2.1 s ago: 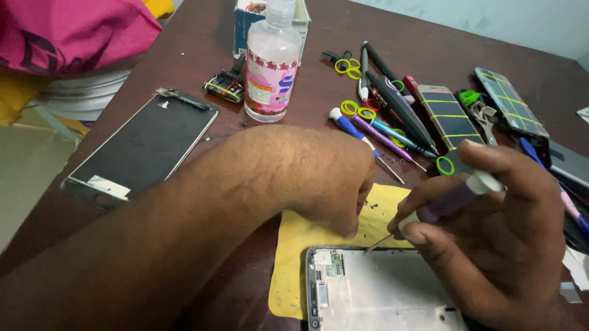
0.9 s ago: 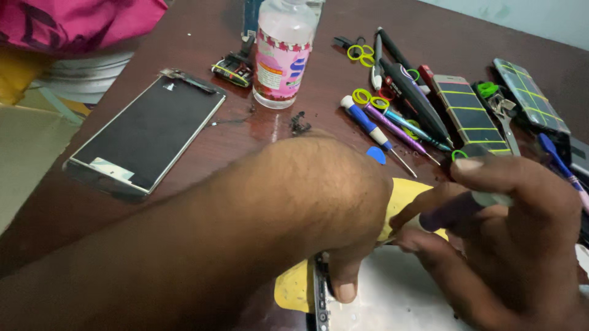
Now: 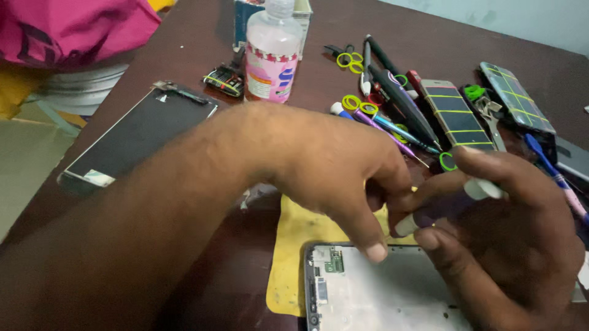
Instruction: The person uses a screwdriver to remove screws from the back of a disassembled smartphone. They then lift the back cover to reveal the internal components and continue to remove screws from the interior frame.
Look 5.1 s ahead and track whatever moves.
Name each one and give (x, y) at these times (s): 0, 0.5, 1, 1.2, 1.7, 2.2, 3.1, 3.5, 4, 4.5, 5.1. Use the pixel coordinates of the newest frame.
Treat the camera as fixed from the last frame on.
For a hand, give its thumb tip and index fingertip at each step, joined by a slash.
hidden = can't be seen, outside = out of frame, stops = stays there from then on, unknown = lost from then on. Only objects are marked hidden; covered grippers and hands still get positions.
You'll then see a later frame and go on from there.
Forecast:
purple and white precision screwdriver: (433, 213) (441, 225) (444, 213) (439, 217) (438, 219) (435, 223) (455, 228) (469, 241) (441, 249) (421, 260) (414, 246)
left hand: (375, 263)/(391, 229) (369, 268)/(385, 219) (348, 264)/(356, 233) (350, 268)/(359, 232) (349, 267)/(357, 237) (357, 267)/(355, 233) (362, 237)/(358, 223) (354, 245)/(357, 230) (347, 265)/(350, 238) (353, 273)/(348, 239) (355, 271)/(357, 243)
right hand: (429, 235)/(474, 154) (409, 254)/(472, 169) (420, 248)/(477, 162) (422, 247)/(476, 164) (387, 234)/(458, 130) (454, 231)/(435, 202) (426, 255)/(513, 169) (429, 260)/(539, 163) (413, 273)/(512, 184) (434, 234)/(419, 225) (406, 266)/(376, 204)

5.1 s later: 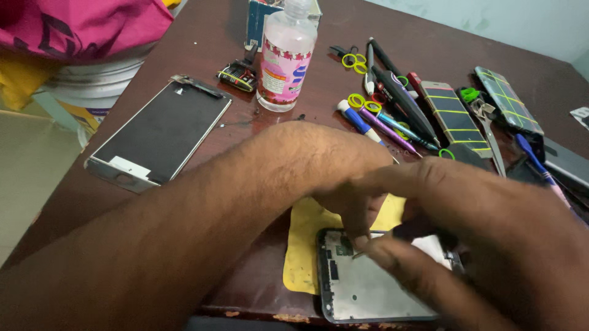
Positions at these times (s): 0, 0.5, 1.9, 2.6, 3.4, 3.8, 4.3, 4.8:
purple and white precision screwdriver: (414, 230) (419, 231) (485, 263) (543, 223) (515, 218) (445, 223) (444, 221) (432, 230)
left hand: (358, 256)/(359, 231) (360, 256)/(356, 230) (347, 249)/(351, 239) (337, 265)/(337, 244) (345, 258)/(344, 236) (335, 229)/(334, 206) (335, 234)/(335, 202) (340, 234)/(331, 210)
right hand: (406, 248)/(380, 191) (421, 237)/(406, 179) (468, 265)/(467, 243) (528, 216)/(564, 188) (480, 228)/(479, 210) (410, 232)/(514, 152) (413, 229)/(499, 160) (405, 251)/(472, 169)

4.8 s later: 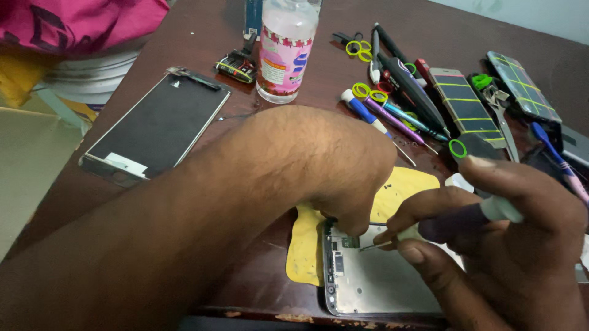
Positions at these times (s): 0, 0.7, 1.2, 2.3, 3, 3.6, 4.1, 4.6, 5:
purple and white precision screwdriver: (438, 228) (436, 226) (432, 225) (417, 234) (456, 258) (524, 270) (523, 298) (493, 283) (476, 279)
left hand: (342, 232)/(332, 207) (346, 231)/(335, 204) (342, 248)/(341, 209) (341, 242)/(341, 222) (346, 238)/(344, 231) (348, 255)/(348, 244) (342, 259)/(345, 245) (369, 262)/(400, 268) (369, 260)/(397, 278)
right hand: (409, 250)/(482, 164) (407, 249)/(471, 165) (412, 249)/(471, 170) (428, 244)/(419, 198) (459, 271)/(458, 242) (529, 281)/(542, 262) (537, 302)/(552, 286) (506, 292)/(518, 281) (503, 292)/(504, 265)

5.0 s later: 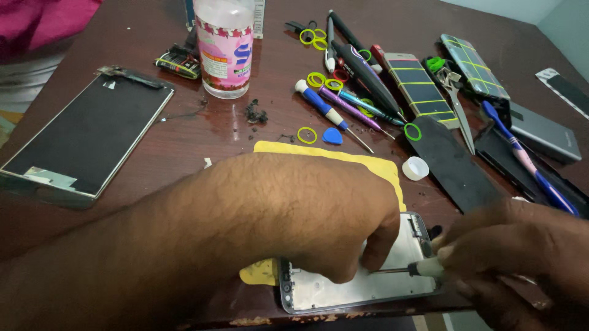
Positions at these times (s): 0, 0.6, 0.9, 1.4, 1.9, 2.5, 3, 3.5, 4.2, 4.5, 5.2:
purple and white precision screwdriver: (436, 267) (425, 267) (421, 267) (443, 268) (447, 275) (454, 276) (456, 275) (456, 274) (450, 270) (447, 277) (455, 304)
disassembled smartphone with silver inner frame and dark back: (359, 265) (361, 267) (360, 267) (347, 284) (363, 271) stops
left hand: (330, 259)/(360, 274) (330, 263)/(359, 275) (364, 293)/(400, 273) (401, 320)/(423, 262) (356, 272)/(364, 261) (358, 274)/(362, 260) (355, 272)/(362, 258) (354, 270)/(360, 259) (352, 275)/(362, 262) (351, 274)/(366, 262) (352, 276)/(363, 286)
right hand: (462, 277)/(462, 251) (431, 263)/(431, 240) (425, 273)/(420, 241) (418, 269)/(404, 236) (453, 285)/(448, 226) (442, 275)/(414, 238) (463, 281)/(432, 248) (452, 278)/(420, 227) (456, 288)/(437, 243) (449, 278)/(440, 241) (467, 315)/(469, 297)

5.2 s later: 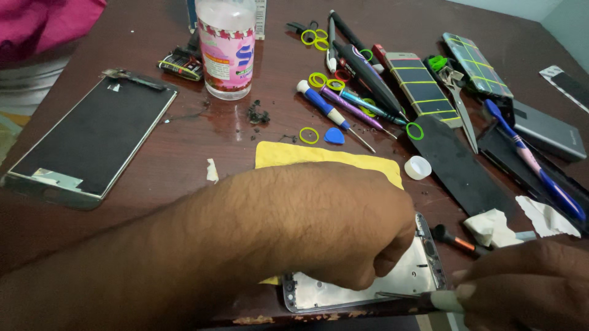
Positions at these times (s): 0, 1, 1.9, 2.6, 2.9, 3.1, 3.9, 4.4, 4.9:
purple and white precision screwdriver: (456, 301) (437, 308) (454, 310) (464, 302) (457, 302) (464, 301) (463, 296) (463, 296) (474, 298)
left hand: (353, 273)/(364, 282) (369, 308)/(376, 269) (360, 277)/(374, 261) (362, 275)/(371, 261) (360, 280)/(366, 259) (363, 275)/(368, 263) (347, 271)/(363, 263) (346, 274)/(366, 256) (352, 242)/(348, 209)
right hand: (467, 311)/(470, 294) (471, 323)/(445, 288) (460, 302)/(438, 262) (470, 298)/(458, 271) (473, 304)/(458, 283) (470, 305)/(450, 270) (465, 297)/(455, 283) (463, 287)/(457, 274) (470, 278)/(466, 265)

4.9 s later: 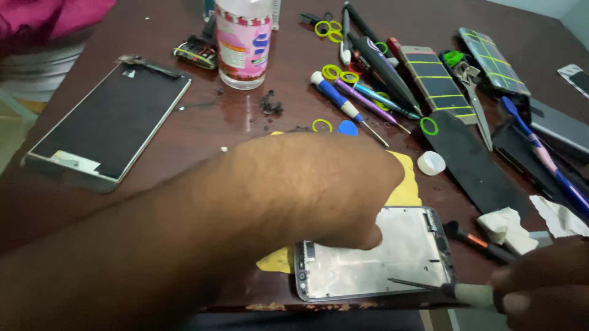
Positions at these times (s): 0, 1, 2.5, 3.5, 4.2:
purple and white precision screwdriver: (488, 297) (501, 170) (445, 182) stops
disassembled smartphone with silver inner frame and dark back: (372, 254) (373, 252) (387, 249) (401, 220) (384, 224)
left hand: (364, 236)/(360, 203) (363, 247)/(344, 207) (308, 180)/(322, 159) (305, 175)/(312, 165) (310, 179)/(315, 163)
right hand: (482, 277)/(478, 264) (509, 191)/(522, 184) (404, 271)/(386, 224) (430, 245)/(434, 220) (431, 250)/(422, 230)

